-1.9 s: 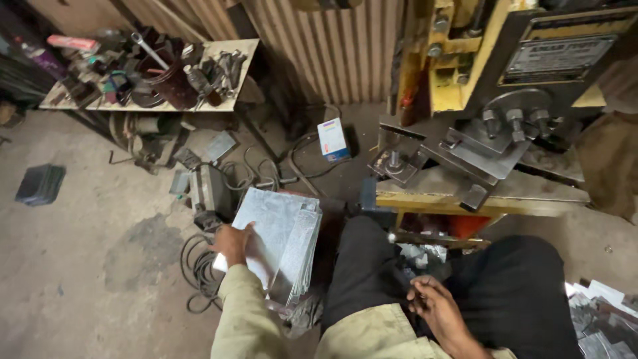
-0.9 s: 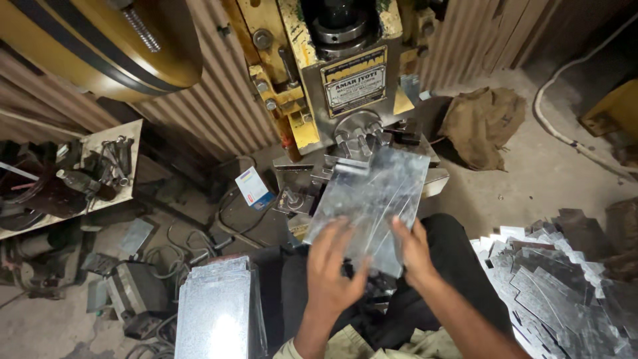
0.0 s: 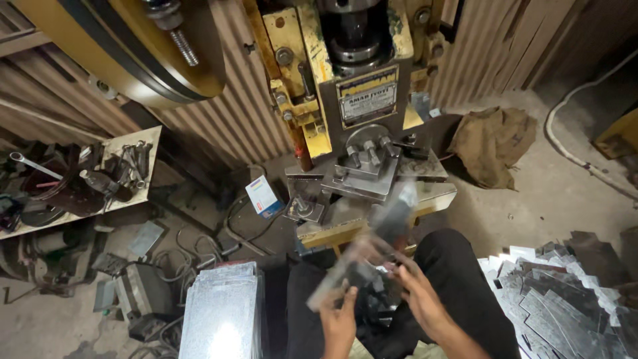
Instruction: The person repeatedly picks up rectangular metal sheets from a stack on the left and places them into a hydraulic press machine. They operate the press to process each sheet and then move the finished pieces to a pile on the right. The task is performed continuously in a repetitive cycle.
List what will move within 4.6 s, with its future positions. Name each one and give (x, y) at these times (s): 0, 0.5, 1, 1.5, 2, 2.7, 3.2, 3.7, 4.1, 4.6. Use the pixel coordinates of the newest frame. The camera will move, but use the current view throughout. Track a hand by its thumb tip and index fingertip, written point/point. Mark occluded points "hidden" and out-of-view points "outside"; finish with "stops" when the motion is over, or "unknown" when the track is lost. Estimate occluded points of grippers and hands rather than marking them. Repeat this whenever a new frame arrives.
galvanized metal sheet: (367, 245) (375, 218) (375, 217) (393, 240) (380, 194) (383, 244) (377, 210) (397, 216) hidden hidden
galvanized metal sheet: (220, 321) (220, 321) (220, 321) (220, 321) (220, 321) (220, 321) (220, 321) (220, 321) (189, 317) (190, 317)
left hand: (357, 288)/(350, 271) (382, 249)/(367, 233) (382, 244)/(364, 229) (388, 308)/(396, 278) (374, 239)/(388, 210) (368, 284)/(367, 264) (375, 237)/(369, 228) (342, 247)/(352, 240) (255, 319)/(238, 305) (238, 329)/(234, 318)
right hand: (410, 265)/(398, 256) (412, 210)/(410, 202) (425, 213)/(423, 190) (416, 254)/(424, 240) (402, 196)/(402, 190) (408, 256)/(410, 244) (404, 203)/(403, 195) (431, 215)/(429, 216) (508, 255)/(506, 251) (478, 250)/(480, 244)

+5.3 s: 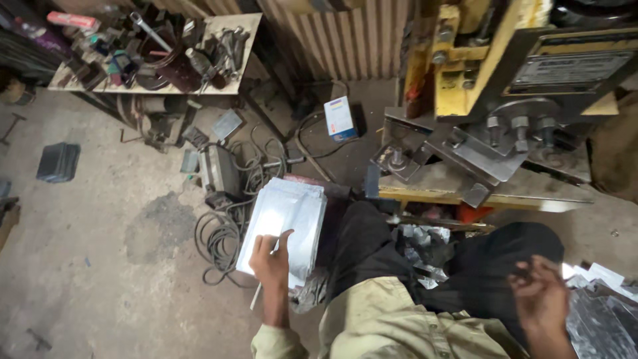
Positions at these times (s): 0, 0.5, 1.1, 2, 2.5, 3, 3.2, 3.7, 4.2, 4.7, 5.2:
galvanized metal sheet: (276, 244) (533, 254) (627, 212) (512, 232) (552, 199) (575, 207) (585, 215) (531, 230) (603, 200) outside (524, 251)
left hand: (289, 231)/(279, 242) (431, 190)/(430, 194) (459, 263)/(484, 224) (448, 244)/(451, 227) (464, 228)/(454, 208) (468, 226)/(459, 208) (473, 232)/(461, 211) (459, 305)/(489, 294) (495, 305)/(507, 256) (466, 232)/(498, 216) (427, 263)/(427, 250)
right hand: (537, 265)/(537, 261) (489, 268)/(496, 251) (507, 208)/(510, 196) (491, 255)/(499, 242) (534, 198)/(518, 188) (545, 218)/(559, 182) (534, 214)/(538, 185) (497, 247)/(502, 239) (514, 201)/(515, 190) (533, 201)/(517, 189) (486, 264)/(484, 250)

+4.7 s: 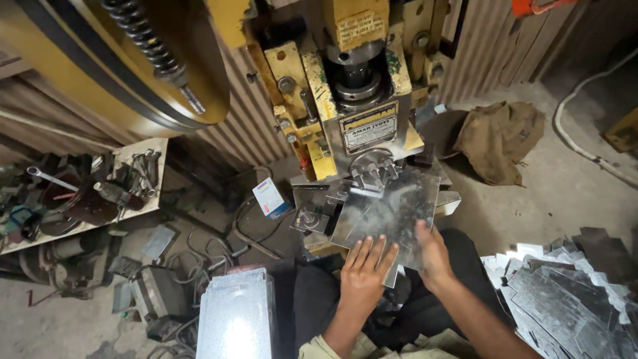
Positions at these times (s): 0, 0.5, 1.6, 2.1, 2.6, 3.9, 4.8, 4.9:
galvanized metal sheet: (387, 217) (392, 269) (430, 236) hidden hidden hidden hidden hidden
galvanized metal sheet: (234, 321) (234, 321) (234, 321) (190, 317) (370, 265) (367, 229) (387, 246) (383, 236)
left hand: (380, 269)/(394, 247) (372, 310)/(372, 298) (292, 307)/(267, 297) (245, 339)/(237, 322) (338, 272)/(336, 259) (378, 263)/(383, 239) (387, 281)/(372, 253) (386, 273)/(369, 249)
right hand: (421, 224)/(409, 218) (418, 290)/(414, 279) (460, 238)/(461, 230) (501, 266)/(500, 261) (422, 297)/(418, 281) (414, 237)/(412, 227) (426, 246)/(424, 236) (423, 235)/(420, 227)

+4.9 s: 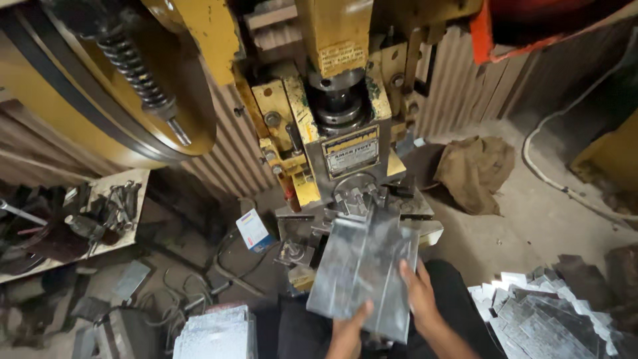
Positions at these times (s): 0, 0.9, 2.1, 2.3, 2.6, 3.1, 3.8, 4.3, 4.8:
galvanized metal sheet: (364, 273) (375, 318) (368, 270) (376, 290) (376, 296) (364, 258) hidden hidden hidden
galvanized metal sheet: (211, 339) (211, 339) (211, 339) (211, 339) (211, 339) (211, 339) (211, 339) outside (336, 307)
left hand: (371, 308)/(354, 283) (375, 358)/(370, 330) (360, 316)/(368, 293) (353, 341)/(351, 325) (368, 347)/(360, 328) (363, 289)/(355, 277) outside outside (313, 280)/(312, 265)
right hand: (406, 267)/(403, 258) (414, 299)/(418, 279) (417, 272)/(395, 267) (402, 310)/(393, 303) (400, 314)/(397, 301) (393, 256)/(388, 249) unknown

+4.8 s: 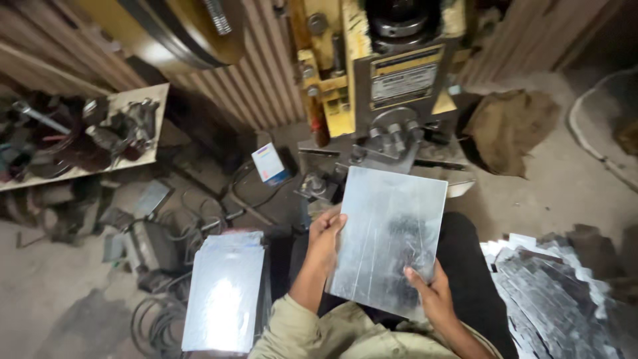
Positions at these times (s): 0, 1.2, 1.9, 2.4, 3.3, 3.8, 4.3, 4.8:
galvanized metal sheet: (389, 241) (416, 243) (409, 212) (407, 215) (429, 200) (428, 205) (410, 253) (410, 204)
left hand: (346, 219)/(345, 205) (393, 284)/(400, 261) (398, 246)/(388, 228) (400, 245)/(388, 228) (402, 266)/(414, 222) (400, 254)/(416, 235) (387, 297)/(379, 274) (395, 235)/(383, 222)
right hand: (409, 271)/(412, 254) (462, 253)/(439, 244) (435, 215)/(433, 205) (454, 223)/(456, 194) (430, 201)/(431, 192) (457, 212)/(433, 207) (438, 272)/(427, 263) (438, 205)/(426, 202)

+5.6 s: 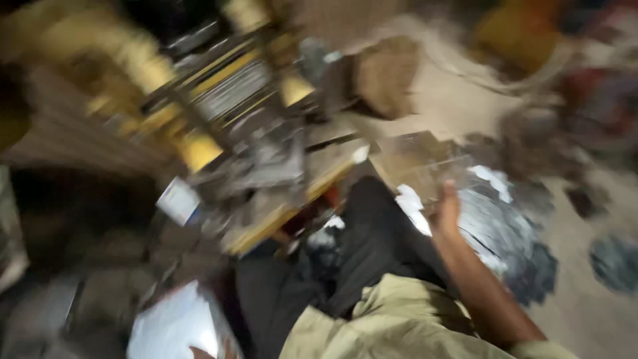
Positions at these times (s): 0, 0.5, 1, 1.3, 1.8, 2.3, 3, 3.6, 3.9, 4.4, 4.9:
galvanized metal sheet: (417, 170) (462, 199) hidden hidden hidden hidden hidden hidden hidden hidden hidden
galvanized metal sheet: (174, 327) (240, 276) (307, 222) (290, 199) (291, 198) (304, 230) (294, 196) (305, 229) (299, 211) (296, 183) (310, 225)
right hand: (450, 177)/(437, 185) (360, 226)/(353, 218) (341, 238)/(337, 227) (329, 200)/(324, 199) (347, 192)/(329, 195) (346, 232)/(342, 219) (347, 183)/(355, 156) (347, 232)/(348, 215) (332, 202)/(333, 189) (326, 178)/(326, 166) (344, 238)/(345, 222)

